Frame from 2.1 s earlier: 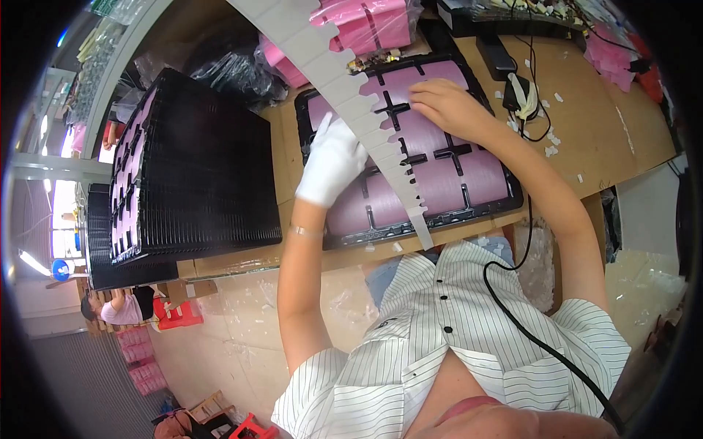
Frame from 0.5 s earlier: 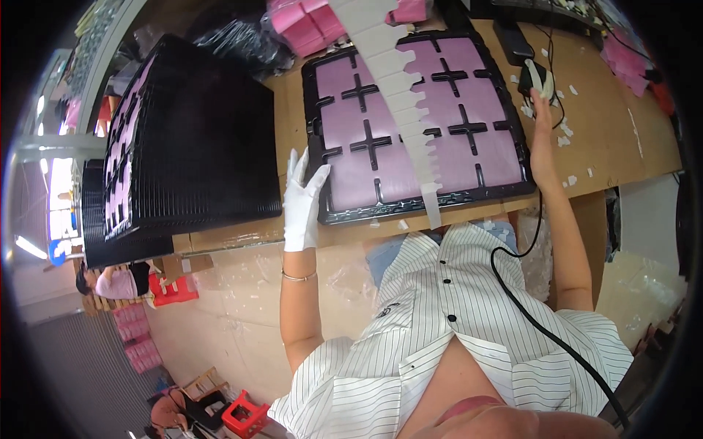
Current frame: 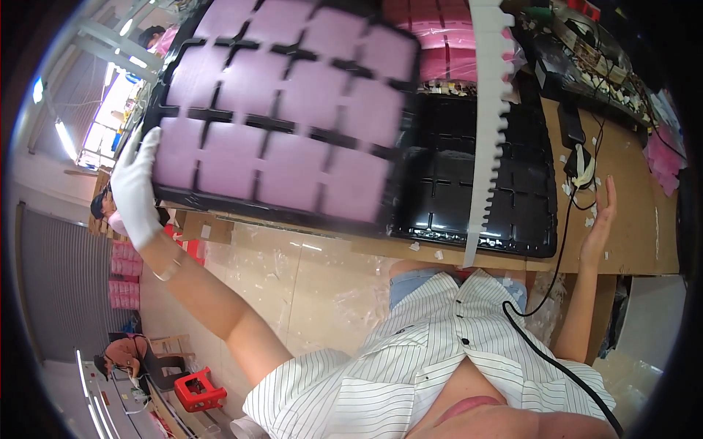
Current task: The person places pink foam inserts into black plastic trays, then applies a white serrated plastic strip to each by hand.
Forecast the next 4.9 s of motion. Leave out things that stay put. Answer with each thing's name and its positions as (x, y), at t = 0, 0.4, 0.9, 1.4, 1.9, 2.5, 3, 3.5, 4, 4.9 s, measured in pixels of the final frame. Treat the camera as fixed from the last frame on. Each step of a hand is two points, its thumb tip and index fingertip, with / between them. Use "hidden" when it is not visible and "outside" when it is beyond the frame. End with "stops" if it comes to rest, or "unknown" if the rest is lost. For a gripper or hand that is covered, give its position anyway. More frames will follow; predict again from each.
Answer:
black plastic tray with pink foam insert: (280, 112) (238, 108) (235, 85) (221, 80) (220, 83) (237, 77) stops
white serrated plastic strip: (490, 121) (490, 121) (490, 121) (490, 121) (490, 121) (483, 148) (409, 139) (372, 131) (377, 128) (422, 133)
left hand: (161, 128)/(153, 124) (174, 122)/(172, 127) (215, 169)/(202, 115) (246, 101)/(238, 92) (248, 93)/(238, 81) (477, 188)/(473, 173) (416, 157)/(414, 152) (386, 145)/(386, 149) (391, 144)/(391, 146) (434, 150)/(433, 151)
right hand: (610, 209)/(609, 178) (590, 208)/(587, 188) (590, 216)/(586, 196) (578, 209)/(570, 187) (575, 206)/(561, 187) (476, 217)/(479, 202) (449, 199)/(448, 196) (432, 120)/(437, 117) (433, 118)/(437, 118) (455, 178)/(458, 172)

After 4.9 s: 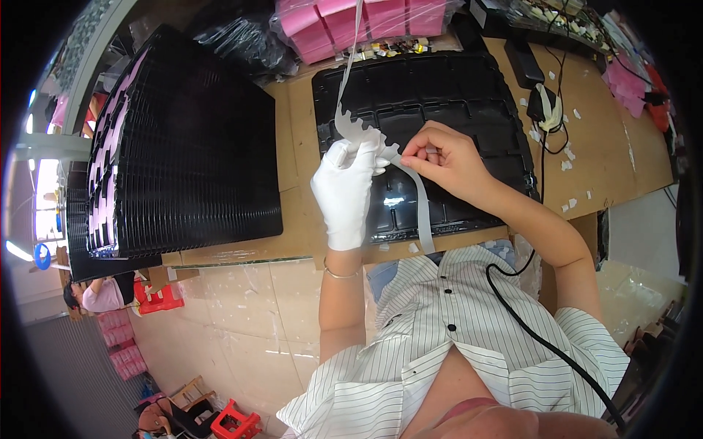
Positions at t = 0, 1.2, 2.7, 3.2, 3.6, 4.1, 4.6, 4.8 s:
white serrated plastic strip: (351, 130) (366, 115) (488, 129) (475, 148) (469, 163) (401, 181) (368, 163) (363, 158)
left hand: (372, 139)/(372, 139) (375, 137)/(376, 140) (494, 169)/(467, 168) (493, 221)/(490, 211) (465, 257)/(460, 237) (444, 188)/(429, 172) (423, 168)/(414, 160) (422, 165)/(413, 157)
right hand: (406, 163)/(408, 155) (475, 77)/(480, 77) (505, 191)/(517, 196) (548, 174)/(539, 175) (489, 228)/(481, 223) (461, 213)/(462, 209) (470, 173)/(468, 160) (480, 79)/(479, 75)

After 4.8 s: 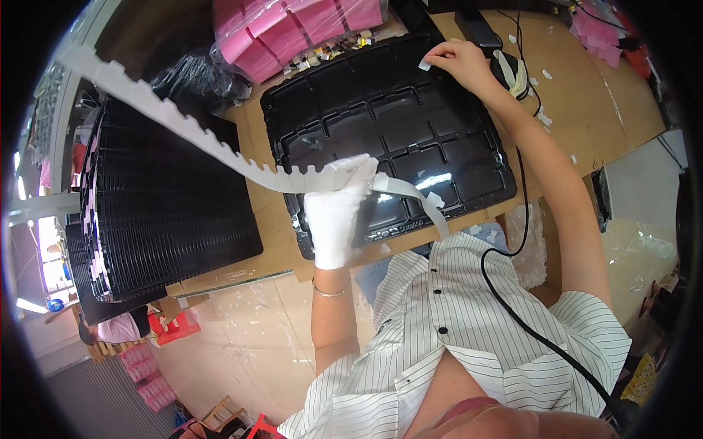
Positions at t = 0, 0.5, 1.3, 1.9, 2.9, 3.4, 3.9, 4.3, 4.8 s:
white serrated plastic strip: (288, 181) (296, 180) (386, 30) (372, 44) (307, 193) (284, 204) (283, 217) (289, 203) (290, 203)
left hand: (371, 166)/(363, 159) (363, 163)/(356, 155) (404, 48)/(389, 49) (418, 52)/(417, 53) (343, 253)/(324, 220) (317, 216)/(315, 215) (292, 221)/(293, 222) stops
right hand: (429, 59)/(428, 54) (425, 51)/(426, 51) (419, 59)/(433, 62) (449, 36)/(460, 51) (352, 253)/(358, 240) (343, 230)/(344, 223) (336, 202)/(336, 196) stops

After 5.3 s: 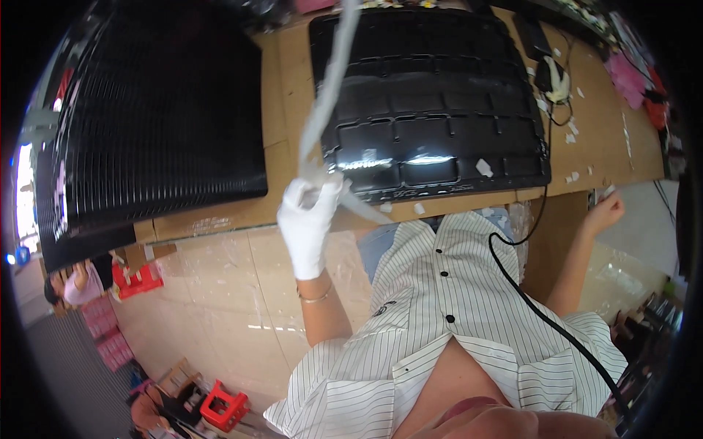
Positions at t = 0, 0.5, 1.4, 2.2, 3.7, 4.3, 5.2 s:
pink foam insert sheet: hidden hidden hidden outside outside (441, 81) (443, 100)
white serrated plastic strip: (312, 143) (311, 106) (338, 50) (459, 68) stops
left hand: (336, 177)/(327, 179) (368, 214)/(360, 207) (396, 233)/(401, 230) (366, 6)/(364, 1) (416, 12)/outside (348, 130)/(320, 103) (356, 148)/(338, 129)
right hand: (611, 190)/(607, 190) (593, 191)/(595, 191) (587, 195)/(592, 194) outside (478, 1)/outside (517, 114)/(525, 88) (519, 134)/(524, 126)

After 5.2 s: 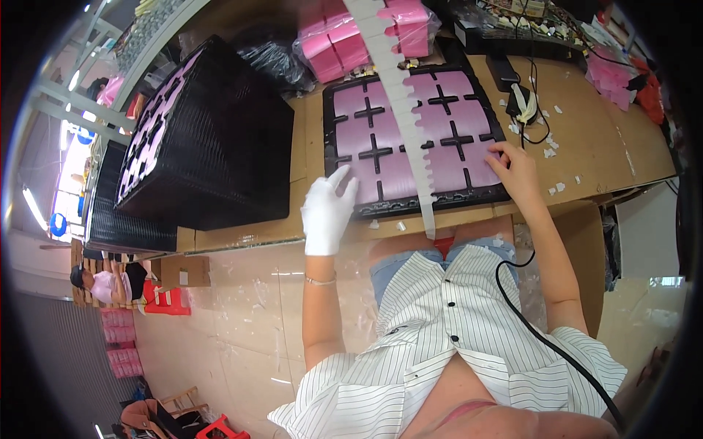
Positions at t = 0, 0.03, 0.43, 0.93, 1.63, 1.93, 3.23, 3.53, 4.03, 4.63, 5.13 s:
left hand: (350, 179)/(339, 166) (348, 177)/(333, 163) (378, 112)/(379, 102) (350, 113)/(351, 109) (353, 182)/(338, 129) (338, 179)/(321, 161) unknown
right hand: (491, 156)/(495, 148) (493, 155)/(497, 148) (429, 93)/(426, 90) (458, 89)/(455, 87) (492, 171)/(475, 126) (500, 134)/(496, 112) (495, 167)/(495, 160) (501, 169)/(500, 162) (503, 177)/(498, 171) (505, 172)/(497, 162) (513, 144)/(515, 123)

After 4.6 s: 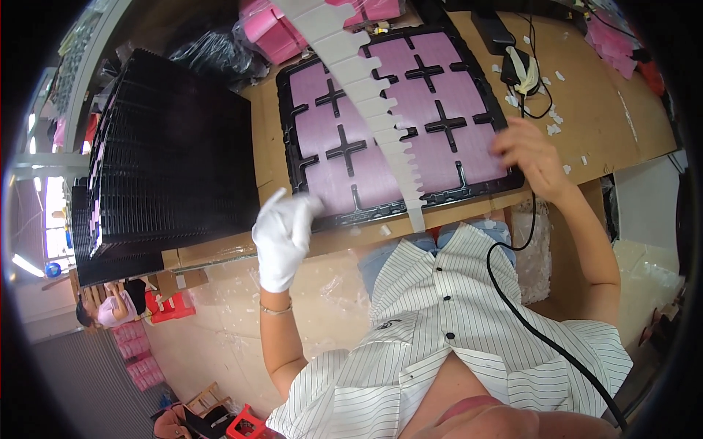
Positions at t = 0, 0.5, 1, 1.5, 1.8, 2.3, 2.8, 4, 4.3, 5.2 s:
black plastic tray: (393, 123) (388, 127) (103, 152) (97, 168) (83, 168) (85, 167) (87, 156) (93, 179) stops
pink foam insert sheet: (393, 122) (388, 125) (102, 151) (94, 169) (80, 168) (82, 166) (84, 155) (90, 181) stops
white serrated plastic strip: (373, 110) (373, 110) (373, 110) (373, 110) (373, 110) (373, 110) (373, 110) (303, 147) (265, 152) (263, 144)
left hand: (308, 204)/(306, 192) (285, 185)/(267, 170) (74, 247)/(74, 240) (83, 201)/(83, 182) (110, 196)/(102, 166) (107, 187)/(105, 178) (110, 186)/(103, 174) (325, 145)/(325, 143) (280, 143)/(282, 142) (268, 144)/(275, 149)
right hand: (506, 163)/(496, 149) (514, 124)/(515, 98) (561, 131)/(551, 112) (546, 128)/(536, 112) (535, 129)/(521, 114) (538, 128)/(522, 112) (552, 138)/(531, 125) (373, 174)/(370, 167) (328, 131)/(325, 125) (365, 150)/(369, 143)

